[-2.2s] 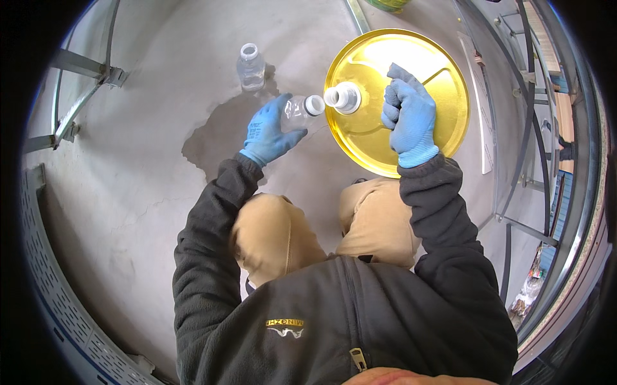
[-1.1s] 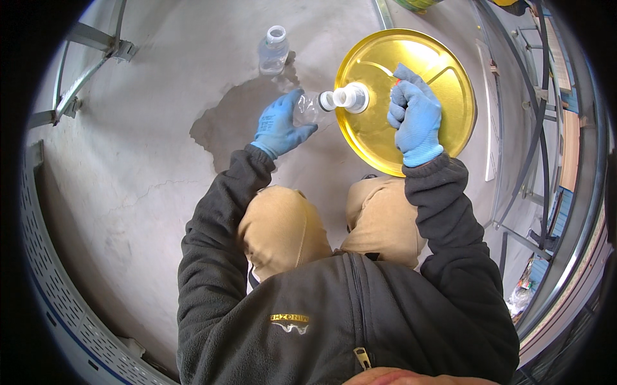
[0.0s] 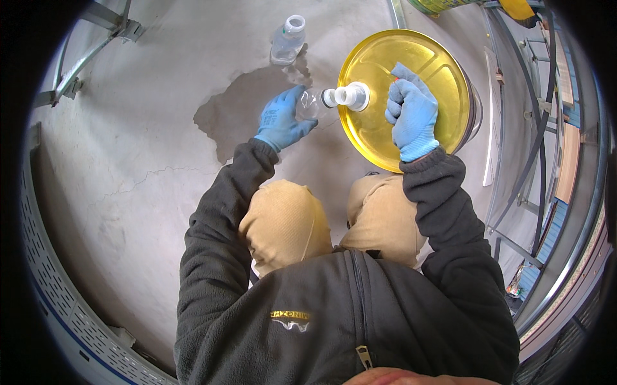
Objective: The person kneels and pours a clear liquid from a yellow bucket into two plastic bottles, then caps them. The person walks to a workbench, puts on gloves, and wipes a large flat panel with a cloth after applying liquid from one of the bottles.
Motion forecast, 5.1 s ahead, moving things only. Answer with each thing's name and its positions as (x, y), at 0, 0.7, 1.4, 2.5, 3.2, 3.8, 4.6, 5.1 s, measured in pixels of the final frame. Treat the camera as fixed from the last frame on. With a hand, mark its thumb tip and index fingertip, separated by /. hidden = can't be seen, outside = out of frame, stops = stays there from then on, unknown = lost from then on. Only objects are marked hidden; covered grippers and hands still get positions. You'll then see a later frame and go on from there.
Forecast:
purple metal bucket with yellow lid: (410, 101) (405, 101) (400, 99) (398, 99) stops
clear plastic bottle with black neck ring: (304, 105) (298, 108) (293, 110) (291, 111) stops
left hand: (314, 122)/(304, 88) (310, 123)/(299, 90) (310, 125)/(295, 91) (308, 125)/(294, 92) (306, 125)/(293, 94) stops
right hand: (398, 85)/(391, 69) (391, 86)/(385, 69) (383, 84)/(377, 68) (378, 84)/(372, 67) (374, 84)/(370, 67) stops

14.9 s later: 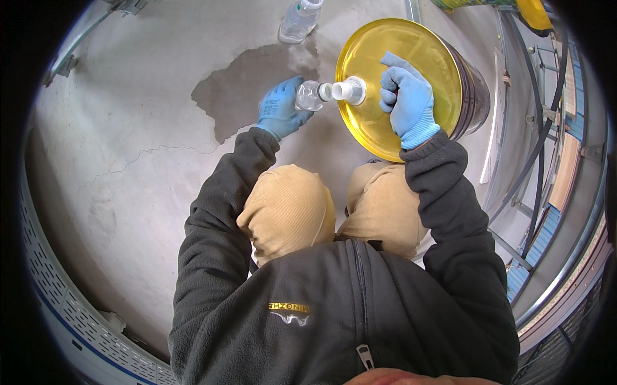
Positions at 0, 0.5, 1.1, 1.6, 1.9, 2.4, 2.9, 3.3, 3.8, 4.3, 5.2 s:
purple metal bucket with yellow lid: (413, 90) (412, 89) (413, 89) (413, 90) (413, 89) (415, 89) (415, 90) (423, 94) (487, 106) (527, 126) (506, 120)
clear plastic bottle with black neck ring: (302, 97) (302, 98) (302, 98) (302, 98) (303, 97) (306, 98) (307, 98) (321, 93) (338, 77) (345, 72) (351, 65)
left hand: (311, 107)/(304, 81) (311, 111)/(302, 81) (311, 109)/(302, 81) (311, 110)/(302, 81) (313, 109)/(304, 81) (314, 110)/(305, 81) (315, 110)/(308, 81) (329, 109)/(323, 75) (342, 95)/(337, 58) (348, 91)/(344, 52) (355, 82)/(351, 45)
right hand: (390, 72)/(383, 57) (389, 73)/(380, 57) (387, 71)/(380, 58) (387, 74)/(380, 58) (390, 73)/(381, 58) (391, 72)/(382, 58) (394, 73)/(385, 58) (419, 80)/(409, 62) (495, 93)/(487, 75) (539, 117)/(538, 104) (537, 120)/(535, 113)

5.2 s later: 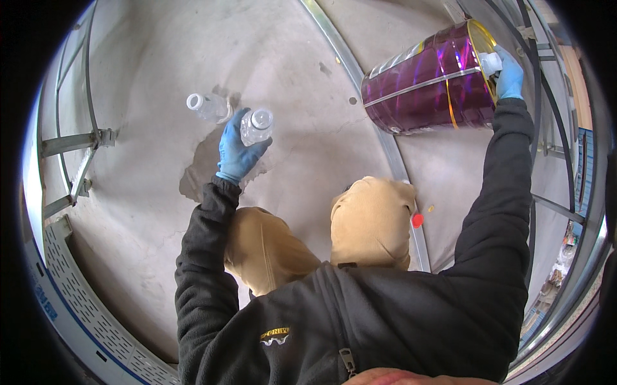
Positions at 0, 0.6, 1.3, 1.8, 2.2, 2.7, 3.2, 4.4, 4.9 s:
clear plastic bottle with black neck ring: (255, 127) (274, 113) (281, 109) (275, 121) (269, 126) (268, 125) (267, 126) hidden hidden
red screw cap: (417, 220) (417, 220) (416, 218) (473, 179) (519, 77) (505, 60) (500, 54) (501, 59) (501, 59)
left hand: (267, 139)/(246, 111) (282, 126)/(264, 100) (283, 119)/(267, 101) (279, 130)/(262, 110) (276, 133)/(260, 114) (276, 133)/(261, 114) (275, 136)/(255, 111) (196, 92)/(277, 42) (176, 130)/(231, 93)
right hand: (499, 49)/(494, 43) (521, 86)/(532, 82) (407, 216)/(421, 216) (462, 182)/(476, 177) (505, 81)/(516, 56) (498, 73)/(491, 42) (492, 65)/(490, 54) outside unknown

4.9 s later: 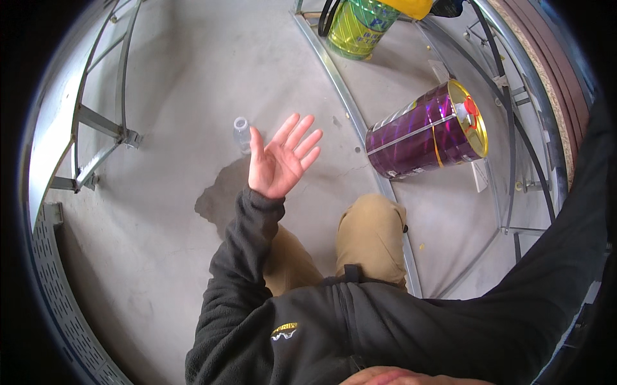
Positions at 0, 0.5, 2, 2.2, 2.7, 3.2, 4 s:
left hand: (253, 129)/(298, 116) (301, 149)/(308, 157) (300, 162)/(298, 168) (301, 161)/(299, 167) (302, 161)/(300, 167) (302, 160)/(301, 167) (428, 209)/(431, 187)

